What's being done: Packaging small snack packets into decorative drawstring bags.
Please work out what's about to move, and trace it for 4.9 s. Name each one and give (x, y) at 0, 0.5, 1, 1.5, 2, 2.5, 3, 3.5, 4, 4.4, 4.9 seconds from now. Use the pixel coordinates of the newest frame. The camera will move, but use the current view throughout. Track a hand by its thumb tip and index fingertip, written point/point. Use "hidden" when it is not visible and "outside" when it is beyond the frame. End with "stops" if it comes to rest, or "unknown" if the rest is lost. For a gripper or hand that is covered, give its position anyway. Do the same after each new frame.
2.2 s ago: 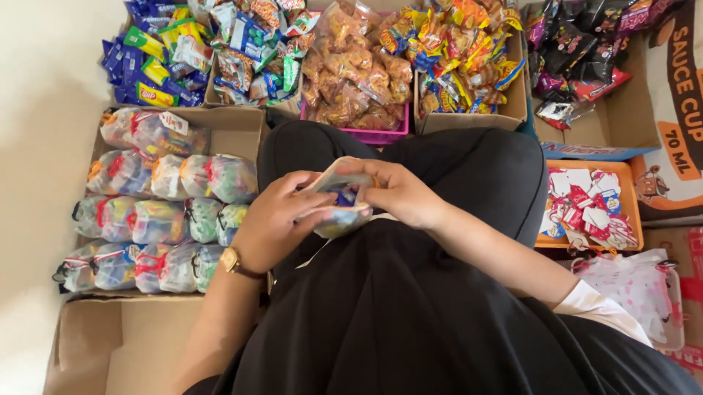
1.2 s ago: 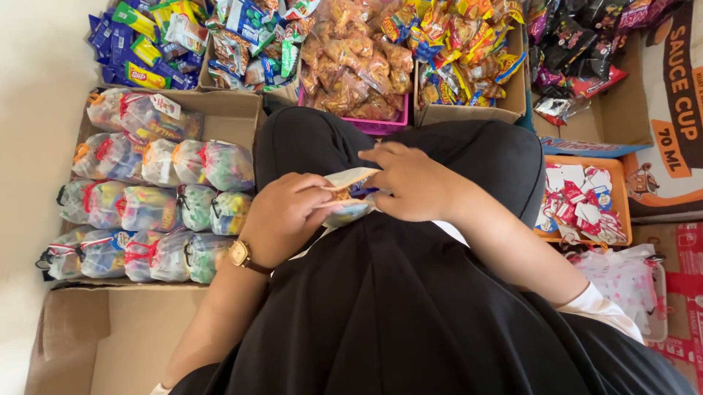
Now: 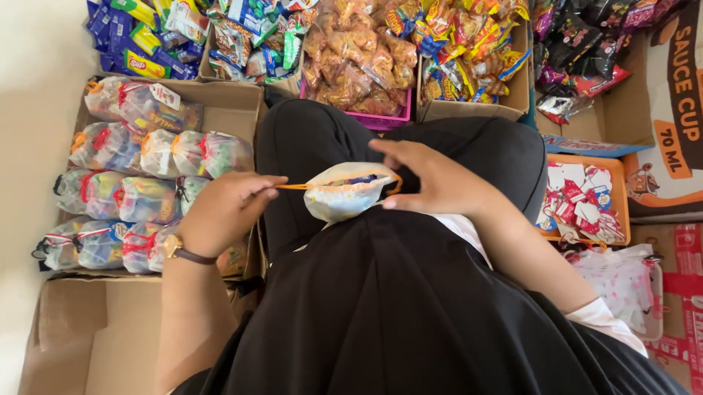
filled frosted bag with orange drawstring: (346, 193) (349, 194) (368, 187) (432, 193) (467, 187) (482, 186) (488, 181) (483, 177) (478, 178) (489, 188) (484, 186)
small paper gift tag: hidden hidden hidden (549, 212) (549, 212) (508, 210) (556, 195) (589, 181) (554, 181) (553, 163) (538, 157)
left hand: (271, 191)/(280, 185) (331, 188)/(327, 192) (345, 190)/(346, 186) (397, 187)/(399, 185) (441, 168)/(442, 172) (460, 172)/(460, 174) (467, 166)/(467, 168) (464, 162)/(462, 165) (457, 165)/(458, 167) (473, 172)/(476, 173) (465, 173)/(470, 170)
right hand: (385, 206)/(372, 145) (372, 184)/(373, 186) (394, 188)/(395, 183) (459, 205)/(469, 196) (594, 149)/(589, 146) (505, 216)/(504, 218) (573, 190)/(575, 178) (599, 177)/(605, 170) (559, 189)/(542, 174) (554, 178)/(552, 179) (548, 175)/(556, 173)

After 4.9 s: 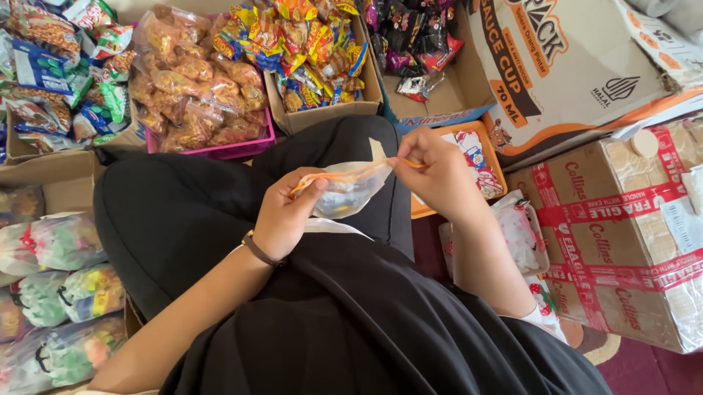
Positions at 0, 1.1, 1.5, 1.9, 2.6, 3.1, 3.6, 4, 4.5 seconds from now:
filled frosted bag with orange drawstring: (347, 190) (335, 195) (308, 235) (282, 238) (296, 216) (295, 209) (290, 214) (265, 208) (249, 211)
small paper gift tag: (377, 151) (346, 212) (329, 246) hidden hidden hidden hidden hidden hidden
left hand: (327, 184)/(332, 178) (247, 201)/(262, 206) (296, 217)/(310, 217) (277, 210)/(293, 204) (288, 215)/(296, 181) (301, 224)/(314, 188) (253, 188)/(257, 164) (231, 189)/(237, 153) (296, 246)/(314, 220)
right hand: (397, 163)/(401, 160) (405, 158)/(399, 147) (319, 209)/(292, 168) (278, 231)/(280, 229) (291, 223)/(309, 240) (305, 218)/(296, 216) (317, 210)/(293, 176) (326, 209)/(315, 204) (310, 241)/(300, 239)

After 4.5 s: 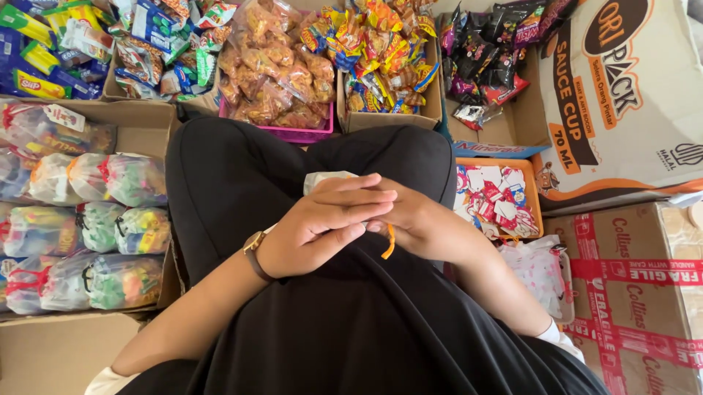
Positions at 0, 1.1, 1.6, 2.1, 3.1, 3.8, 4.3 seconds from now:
filled frosted bag with orange drawstring: (327, 184) (333, 191) (340, 199) (349, 201) (336, 201) (39, 112) (85, 140)
small paper gift tag: hidden hidden (360, 179) (357, 189) (351, 211) hidden hidden
left hand: (365, 226)/(389, 207) (367, 226)/(359, 236) (329, 198)/(334, 200) (352, 199)/(367, 196) (330, 212)/(353, 194) (1, 103)/outside (67, 136)/(73, 117)
right hand: (374, 227)/(362, 223) (388, 201)/(364, 218) (393, 199)/(364, 215) (371, 208)/(351, 203) (434, 181)/(413, 147) (425, 147)/(422, 141) (432, 147)/(427, 142)

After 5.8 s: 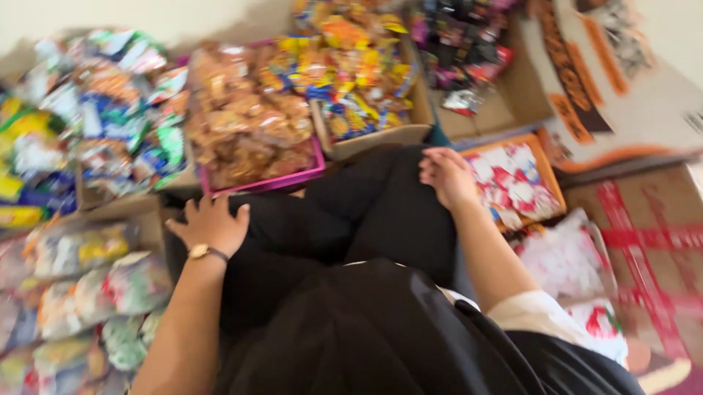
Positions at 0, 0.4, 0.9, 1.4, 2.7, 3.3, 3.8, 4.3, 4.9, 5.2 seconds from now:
pink-patterned bag with red drawstring: (562, 258) (562, 258) (548, 268) (548, 269) (443, 196) (404, 185) (378, 192) (367, 179) (358, 161) (359, 157)
left hand: (242, 208)/(226, 198) (248, 199)/(233, 193) (238, 197)/(223, 192) (229, 194)/(214, 190) (364, 212)/(374, 191) (412, 270)/(426, 235) (357, 229)/(365, 210) (346, 206)/(360, 179) (338, 177)/(350, 140) (339, 175)/(349, 136)
right hand: (435, 155)/(429, 151) (467, 181)/(458, 179) (579, 253)/(600, 240) (575, 268)/(576, 266) (539, 177)/(494, 169) (399, 231)/(386, 214) (368, 245)/(378, 210) (440, 99)/(434, 89) (421, 82)/(420, 74) (436, 94)/(436, 73)

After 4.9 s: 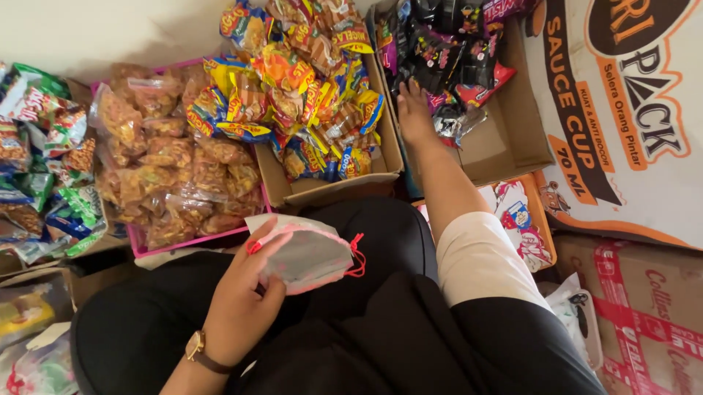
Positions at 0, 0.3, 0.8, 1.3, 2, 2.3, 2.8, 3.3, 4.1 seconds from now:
pink-patterned bag with red drawstring: (305, 252) (304, 251) (304, 289) (258, 391) (249, 392) (275, 370) (280, 324) (270, 310) (281, 328)
black snack packet: (415, 101) (410, 105) (440, 146) (297, 357) (287, 330) (284, 322) (279, 309) (272, 295) (274, 322)
yellow and blue snack packet: hidden hidden hidden hidden hidden hidden hidden (372, 109) (371, 154)
left hand: (277, 285)/(289, 237) (277, 283)/(288, 234) (284, 314)/(295, 264) outside/(246, 340) outside outside/(315, 361) (258, 347)/(264, 301) (246, 339)/(250, 292) (255, 355)/(259, 301)
right hand: (401, 98)/(400, 85) (417, 117)/(417, 92) (473, 180)/(494, 150) (346, 394)/outside outside (251, 390)/(243, 375) (287, 347)/(264, 348) (376, 116)/(379, 98) (382, 168)/(396, 120)

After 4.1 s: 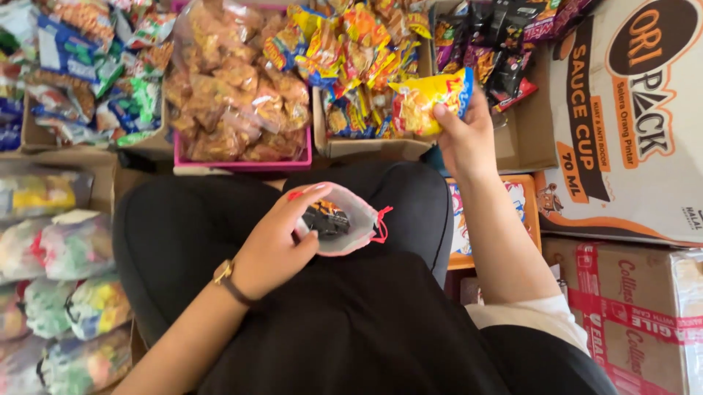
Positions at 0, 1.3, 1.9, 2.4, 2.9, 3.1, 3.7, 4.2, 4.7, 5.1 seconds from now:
pink-patterned bag with red drawstring: (338, 219) (298, 226) (316, 217) (316, 219) (309, 240) (306, 248) (311, 243) (307, 218) (281, 188) (276, 184)
black snack packet: (326, 219) (266, 234) (287, 241) (277, 238) (294, 238) (301, 238) (318, 229) (317, 200) (289, 171) (284, 167)
yellow and blue snack packet: (431, 102) (326, 213) (332, 206) (320, 222) (302, 251) (300, 257) (310, 249) (307, 222) (280, 191) (275, 187)
green and white snack packet: hidden hidden hidden hidden (142, 103) (142, 103) (142, 103) (142, 103) (154, 93) (167, 101)
left hand: (309, 239)/(327, 191) (281, 250)/(222, 191) (298, 252)/(256, 201) (304, 258)/(250, 203) (307, 250)/(308, 223) (276, 258)/(287, 232) (276, 261)/(299, 230) (216, 179)/(194, 144) (173, 105)/(145, 85) (179, 111)/(168, 100)
right hand: (440, 113)/(457, 79) (341, 224)/(337, 208) (348, 213)/(359, 197) (348, 218)/(346, 219) (304, 272)/(315, 271) (308, 285)/(311, 270) (349, 251)/(325, 221) (338, 231)/(327, 185) (309, 205)/(299, 152) (303, 200)/(293, 150)

